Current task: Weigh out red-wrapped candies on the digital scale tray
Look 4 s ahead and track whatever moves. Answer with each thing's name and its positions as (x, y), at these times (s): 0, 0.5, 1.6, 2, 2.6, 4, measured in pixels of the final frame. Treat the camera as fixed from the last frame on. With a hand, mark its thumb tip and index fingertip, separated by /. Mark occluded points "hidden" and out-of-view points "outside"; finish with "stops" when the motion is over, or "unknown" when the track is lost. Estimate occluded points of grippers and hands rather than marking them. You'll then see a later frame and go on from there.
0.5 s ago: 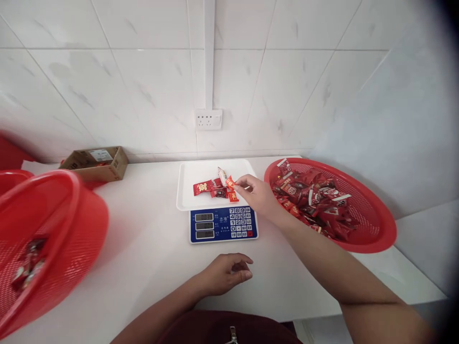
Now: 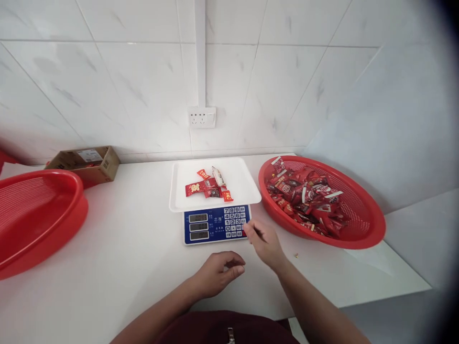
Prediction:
red candy packet with gold print: (194, 189) (194, 189) (194, 189) (199, 189) (100, 220) (100, 220)
left hand: (244, 268)/(246, 268) (114, 209)/(95, 200) (158, 210)/(157, 205) (197, 192)/(203, 184) (152, 213)/(147, 199) (164, 192)/(164, 187)
right hand: (243, 224)/(249, 239) (235, 262)/(234, 278) (233, 261)/(229, 273) (234, 257)/(230, 267) (232, 261)/(229, 272) (231, 242)/(229, 248)

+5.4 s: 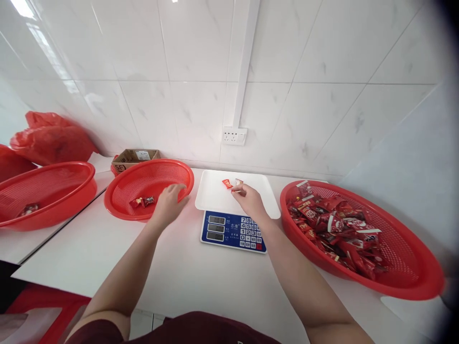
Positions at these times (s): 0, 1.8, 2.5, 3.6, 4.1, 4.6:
white and red candy packet: (237, 186) (171, 193) stops
left hand: (188, 194)/(186, 187) (199, 206)/(201, 198) (238, 208)/(238, 200) (232, 209)/(233, 202) stops
right hand: (232, 191)/(231, 191) (273, 197)/(268, 187) (296, 230)/(283, 217) (290, 218)/(290, 201) unknown

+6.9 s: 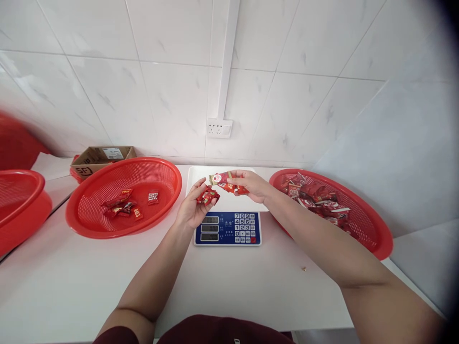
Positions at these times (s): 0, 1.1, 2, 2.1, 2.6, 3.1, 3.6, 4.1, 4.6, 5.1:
long red candy with cartoon face: (220, 179) (223, 188) stops
orange candy with white lettering: (229, 188) (244, 182) (222, 198) stops
square red candy packet: hidden hidden hidden hidden hidden (289, 175) (237, 195) (238, 202) (243, 199) (242, 194)
red candy with white label: hidden hidden hidden hidden hidden hidden (224, 192) (230, 206) (235, 199) (235, 199)
orange candy with white lettering: hidden hidden hidden hidden hidden hidden hidden hidden (195, 195) (214, 231)
red candy with colorful pattern: (208, 197) (192, 190) (197, 192) (195, 192) (202, 195) (200, 193) (216, 206) (225, 212) (202, 196) (226, 217)
left hand: (207, 184)/(205, 179) (187, 176)/(186, 171) (194, 181)/(197, 173) (195, 181)/(198, 173) (204, 184)/(207, 175) (202, 183)/(202, 174) (221, 197)/(218, 179) (229, 205)/(226, 181) (199, 182)/(200, 179) (228, 205)/(228, 197)
right hand: (225, 181)/(223, 178) (241, 180)/(239, 174) (263, 180)/(261, 173) (281, 175)/(279, 169) (301, 189)/(296, 184) (293, 174)/(293, 178) (234, 198)/(227, 188) (236, 204)/(230, 190) (243, 198)/(238, 189) (244, 212)/(238, 205)

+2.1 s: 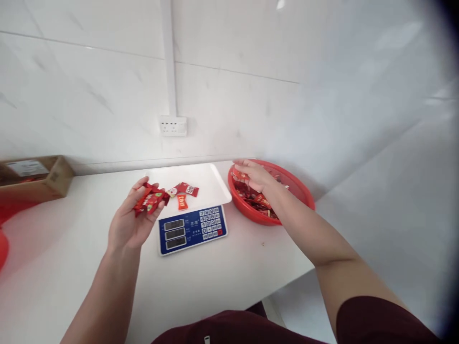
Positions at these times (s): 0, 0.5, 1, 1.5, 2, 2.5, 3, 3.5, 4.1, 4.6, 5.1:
square red candy packet: hidden hidden (244, 167) (197, 195) (199, 201) (205, 198) (205, 192) stops
red candy with white label: hidden hidden hidden (184, 195) (192, 207) (197, 200) stops
orange candy with white lettering: hidden hidden hidden hidden hidden (151, 204) (177, 237) (205, 272) (199, 253) (180, 205) (170, 195)
red candy with colorful pattern: (151, 201) (159, 202) (157, 200) (177, 211) (186, 216) (160, 203) (187, 220) (211, 264) (212, 251) (216, 261) (212, 250)
left hand: (146, 189)/(148, 179) (157, 191)/(159, 181) (154, 190)/(153, 180) (177, 201)/(174, 182) (185, 208)/(181, 183) (151, 190)/(152, 186) (185, 208)/(185, 200) (216, 272)/(212, 243) (202, 251)/(200, 238) (182, 212)/(181, 199) (214, 249)/(213, 242)
right hand: (235, 169)/(233, 163) (254, 178)/(250, 174) (246, 166)/(246, 169) (193, 199)/(185, 190) (194, 205)/(187, 192) (202, 197)/(197, 188) (205, 210)/(200, 204) (209, 259)/(202, 254) (217, 248)/(211, 241) (222, 253)/(216, 249) (219, 250)/(214, 239)

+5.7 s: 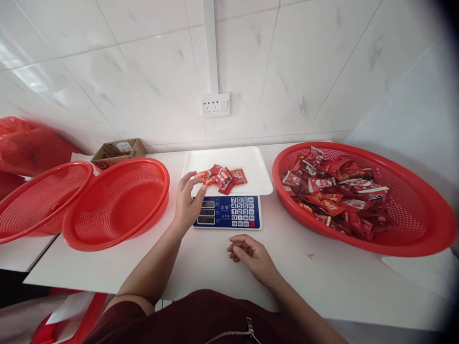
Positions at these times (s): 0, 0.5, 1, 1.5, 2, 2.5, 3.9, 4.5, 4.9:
orange candy with white lettering: (208, 183) (208, 183) (208, 183) (208, 183) (208, 183) (208, 183) (208, 183) (212, 182) (147, 199)
orange candy with white lettering: (202, 176) (202, 176) (202, 176) (201, 166) (205, 167) hidden hidden hidden hidden
red candy with colorful pattern: (222, 178) (222, 178) (222, 178) (222, 178) (222, 178) (222, 178) (205, 170) hidden hidden
left hand: (204, 184)/(204, 184) (227, 266)/(238, 262) (201, 186)/(205, 176) (201, 173)/(204, 163) (203, 170)/(201, 169) (171, 179)/(167, 171) (202, 173)/(206, 168) (211, 182)/(220, 180) (155, 176)/(150, 166)
right hand: (233, 246)/(230, 242) (224, 262)/(216, 241) (215, 235)/(207, 231) (231, 211)/(225, 208) (231, 210)/(225, 208) (229, 211)/(224, 209) stops

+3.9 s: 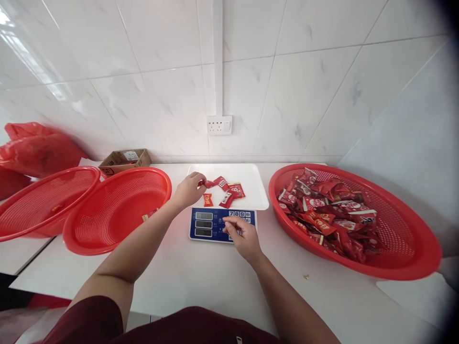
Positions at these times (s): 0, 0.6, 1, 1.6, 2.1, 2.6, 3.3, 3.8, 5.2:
long red candy with cartoon face: (219, 183) (219, 183) (219, 183) (220, 184) (221, 186) (154, 188) (149, 215) stops
orange candy with white lettering: (208, 200) (213, 195) (151, 206) hidden hidden hidden hidden hidden hidden
square red candy packet: (237, 191) (237, 191) (237, 191) (237, 191) (237, 191) (236, 192) (218, 187) hidden hidden
red candy with white label: (227, 199) (227, 199) (227, 199) (227, 193) hidden hidden (138, 205) stops
red candy with colorful pattern: (207, 183) hidden hidden (122, 232) (122, 232) (122, 232) (122, 232) (122, 232) hidden
left hand: (204, 185)/(207, 181) (211, 195)/(220, 194) (161, 185)/(156, 176) (233, 203)/(235, 180) (212, 188)/(223, 183) (147, 191)/(153, 177) (206, 256)/(216, 255) (212, 259)/(221, 261) (235, 212)/(239, 213)
right hand: (228, 223)/(222, 221) (226, 224)/(221, 222) (225, 224)/(220, 223) (225, 226)/(218, 224) (226, 225)/(218, 223) (236, 204)/(233, 196) (214, 184)/(211, 178) (223, 175)/(227, 155) (311, 186)/(313, 179)

